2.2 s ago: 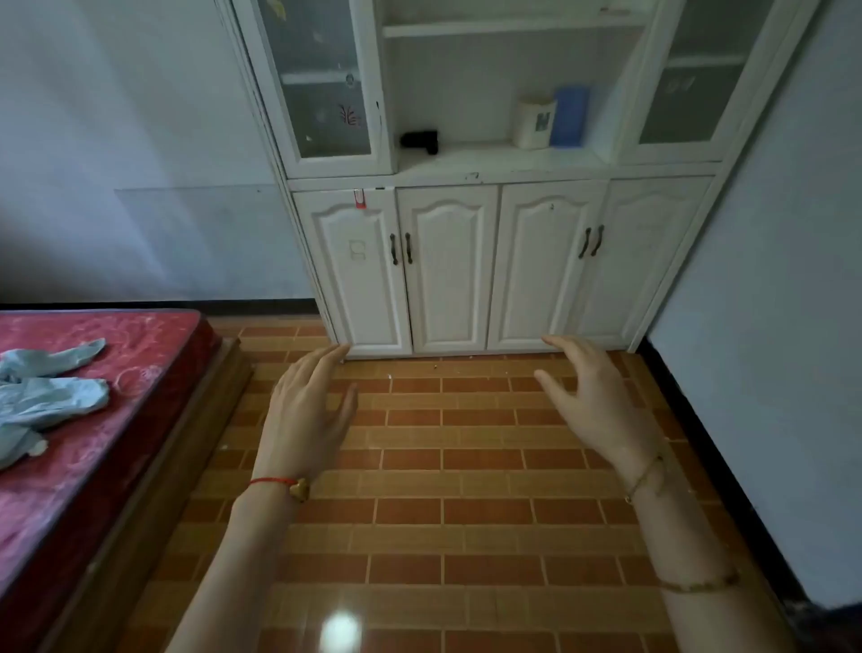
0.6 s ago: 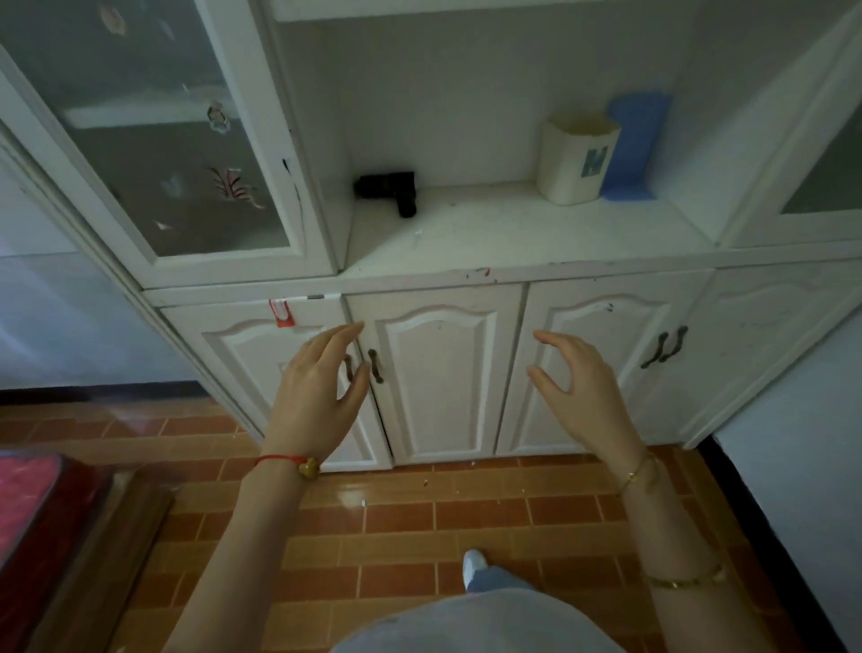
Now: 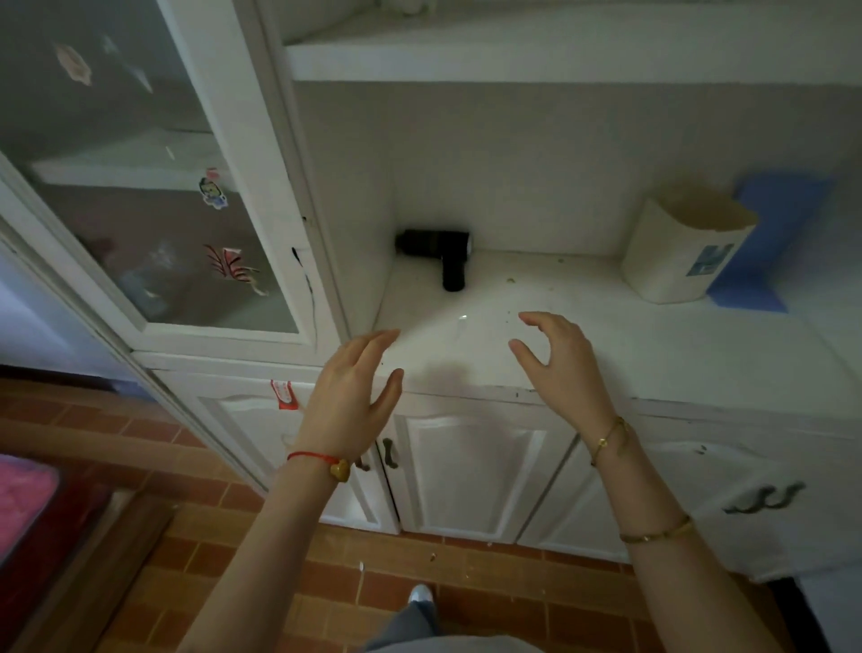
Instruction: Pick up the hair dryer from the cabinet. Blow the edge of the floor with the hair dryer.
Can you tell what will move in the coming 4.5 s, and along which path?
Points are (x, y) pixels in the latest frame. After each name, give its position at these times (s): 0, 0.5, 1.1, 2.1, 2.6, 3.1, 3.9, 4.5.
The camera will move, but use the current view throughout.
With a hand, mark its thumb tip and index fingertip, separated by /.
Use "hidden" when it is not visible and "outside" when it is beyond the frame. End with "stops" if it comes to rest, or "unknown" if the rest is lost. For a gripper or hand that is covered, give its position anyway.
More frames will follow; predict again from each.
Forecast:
black hair dryer: (440, 248) (440, 248) (442, 247) (514, 267) (580, 339) (727, 490) outside outside
left hand: (398, 373)/(396, 334) (424, 327)/(421, 309) (423, 334)/(421, 316) (438, 327)/(442, 319) (479, 355)/(487, 345) (580, 437)/(587, 431) outside outside
right hand: (514, 342)/(520, 318) (456, 265)/(471, 269) (439, 255)/(454, 265) (503, 289)/(501, 287) (556, 366)/(556, 361) (705, 503)/(688, 509) outside outside

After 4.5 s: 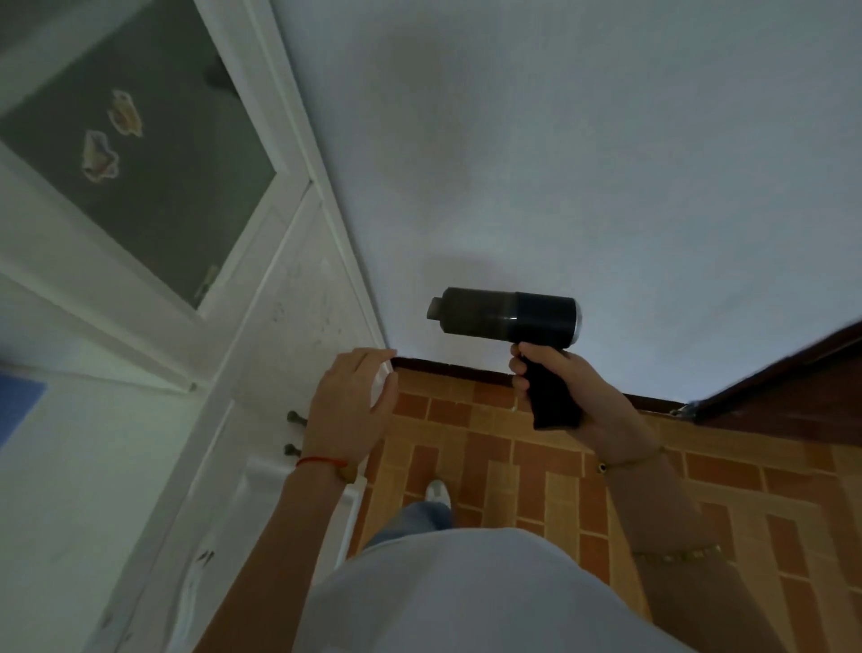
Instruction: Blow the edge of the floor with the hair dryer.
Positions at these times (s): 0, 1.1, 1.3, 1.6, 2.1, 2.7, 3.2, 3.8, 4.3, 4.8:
black hair dryer: (516, 320) (521, 238) (512, 244) (491, 281) (469, 367) (438, 390) (424, 385) (403, 384) (396, 388) (407, 381)
left hand: (394, 373)/(389, 356) (420, 305)/(419, 290) (417, 305)/(416, 291) (412, 332)/(412, 324) (417, 394)/(418, 386) (410, 422)/(406, 410) stops
right hand: (518, 349)/(510, 353) (520, 273)/(511, 281) (516, 261)/(498, 282) (495, 291)/(492, 313) (468, 377)/(470, 380) (436, 397)/(438, 399) (421, 388)/(426, 397) (400, 388)/(408, 395) (394, 394)/(401, 399) (404, 385)/(410, 391)

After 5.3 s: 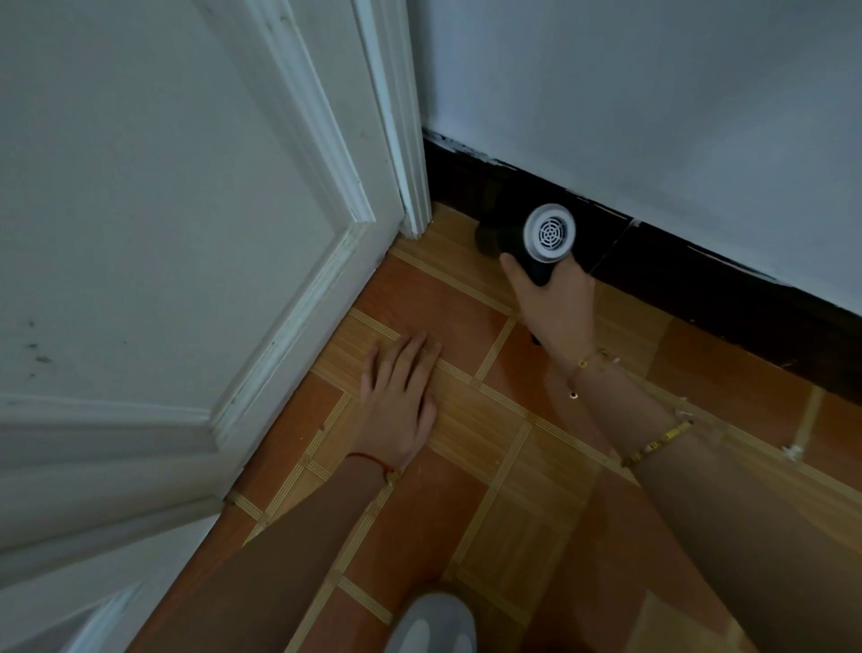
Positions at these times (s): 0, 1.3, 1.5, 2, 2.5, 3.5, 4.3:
black hair dryer: (528, 238) (698, 333) (698, 347) (673, 359) (693, 340) (645, 294) (461, 232)
left hand: (431, 389)/(435, 345) (511, 396)/(515, 355) (510, 396)/(513, 356) (511, 396)/(514, 355) (511, 395)/(515, 355) (512, 396)/(516, 354) (456, 401)/(462, 358)
right hand: (503, 257)/(530, 241) (676, 346)/(703, 332) (677, 361)/(699, 355) (655, 377)/(677, 366) (662, 353)/(708, 330) (618, 309)/(660, 285) (446, 254)/(467, 251)

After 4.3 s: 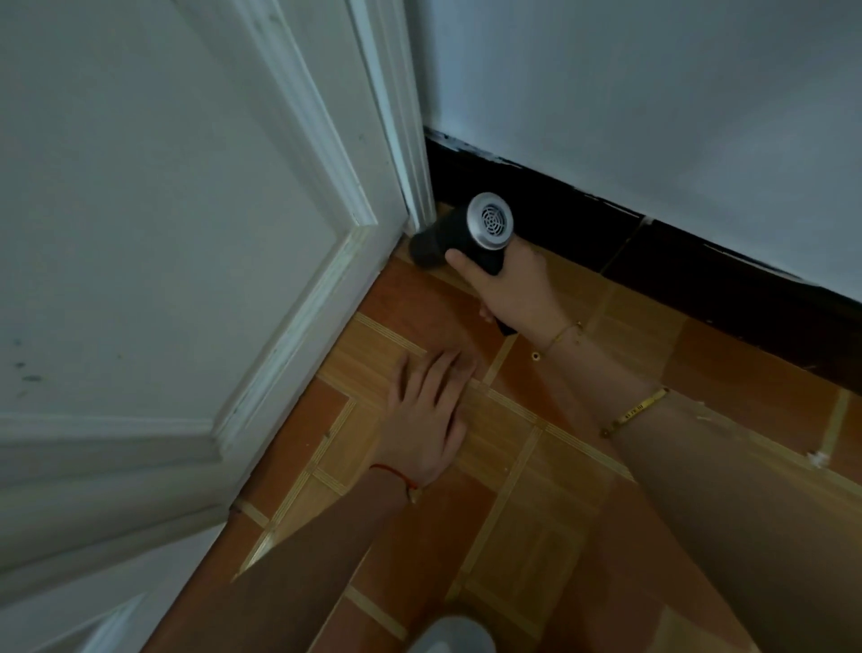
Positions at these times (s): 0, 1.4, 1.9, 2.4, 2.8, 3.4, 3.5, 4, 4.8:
black hair dryer: (466, 233) (637, 300) (601, 416) (603, 449) (584, 473) (623, 429) (654, 421) (822, 418) (824, 405)
left hand: (463, 406)/(469, 362) (461, 406)/(468, 364) (462, 408)/(467, 364) (463, 408)/(469, 367) (473, 397)/(490, 358) (479, 397)/(495, 358) (497, 397)/(517, 359) (583, 401)/(595, 364) (587, 403)/(593, 364)
right hand: (451, 256)/(472, 253) (613, 320)/(659, 288) (590, 440)/(600, 409) (589, 479)/(606, 431) (579, 504)/(584, 452) (607, 460)/(626, 421) (634, 449)/(662, 407) (784, 437)/(831, 416) (790, 420)/(833, 403)

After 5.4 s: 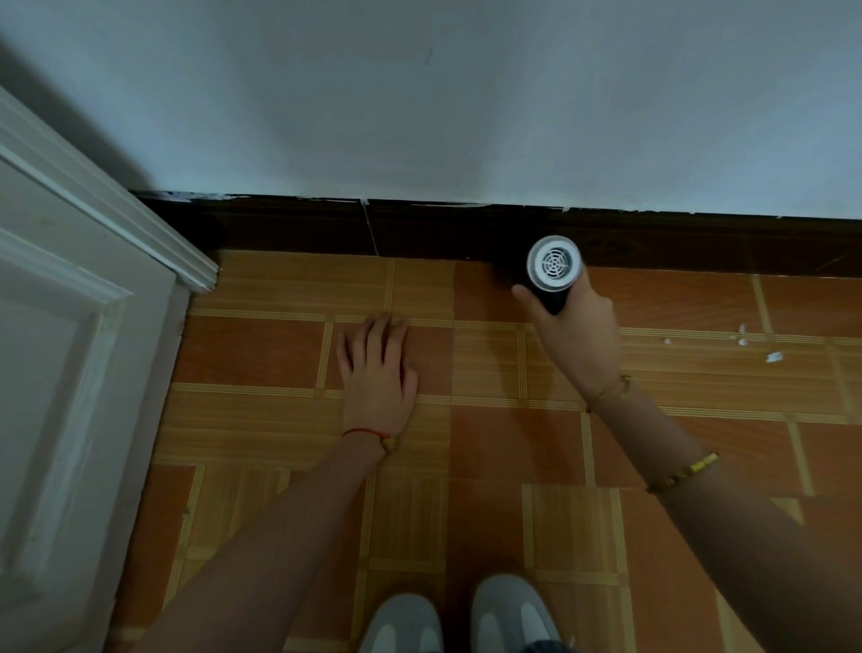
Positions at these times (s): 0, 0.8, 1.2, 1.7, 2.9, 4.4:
black hair dryer: (536, 267) (621, 268) (643, 291) (620, 302) (631, 274) (732, 309)
left hand: (406, 360)/(401, 325) (437, 362)/(426, 329) (480, 364)/(476, 327) (481, 365)/(475, 328) (480, 365)/(475, 327) (536, 381)/(524, 344)
right hand: (517, 285)/(560, 253) (601, 289)/(644, 267) (626, 311)/(649, 304) (604, 323)/(635, 297) (612, 294)/(652, 269) (722, 330)/(740, 297)

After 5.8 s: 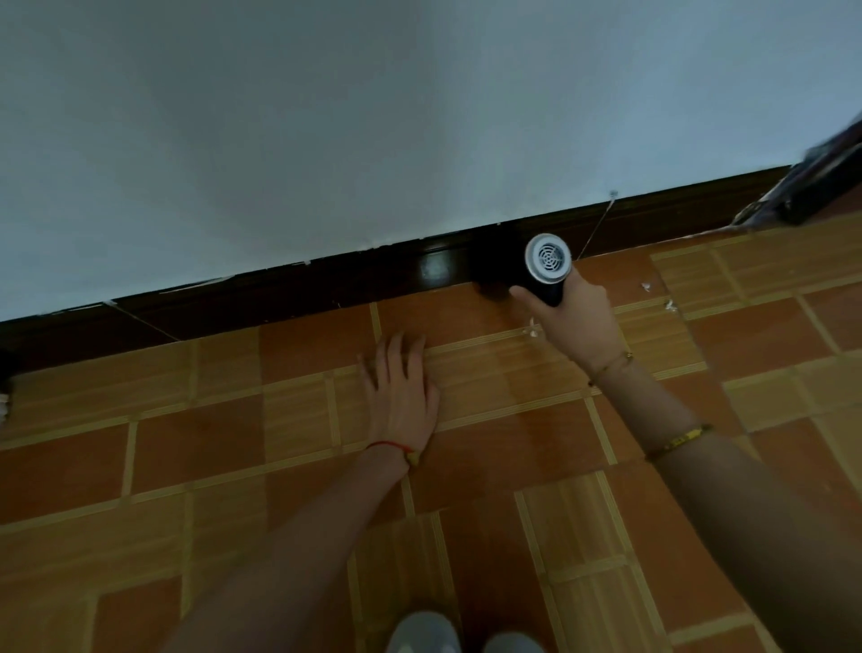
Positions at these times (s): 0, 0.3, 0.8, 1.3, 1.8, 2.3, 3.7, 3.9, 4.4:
black hair dryer: (528, 265) (580, 260) (572, 286) (580, 308) (603, 315) (590, 327) (627, 250) (624, 254) (692, 238)
left hand: (430, 376)/(418, 343) (430, 377)/(418, 345) (429, 378)/(417, 344) (431, 378)/(418, 345) (431, 378)/(418, 344) (431, 378)/(418, 344) (504, 355)/(492, 323) (521, 353)/(509, 321) (520, 354)/(507, 323)
right hand: (509, 286)/(545, 264) (561, 280)/(601, 261) (561, 305)/(578, 292) (572, 327)/(590, 308) (592, 333)/(613, 320) (581, 346)/(596, 332) (611, 271)/(649, 245) (609, 277)/(637, 248) (681, 259)/(703, 241)

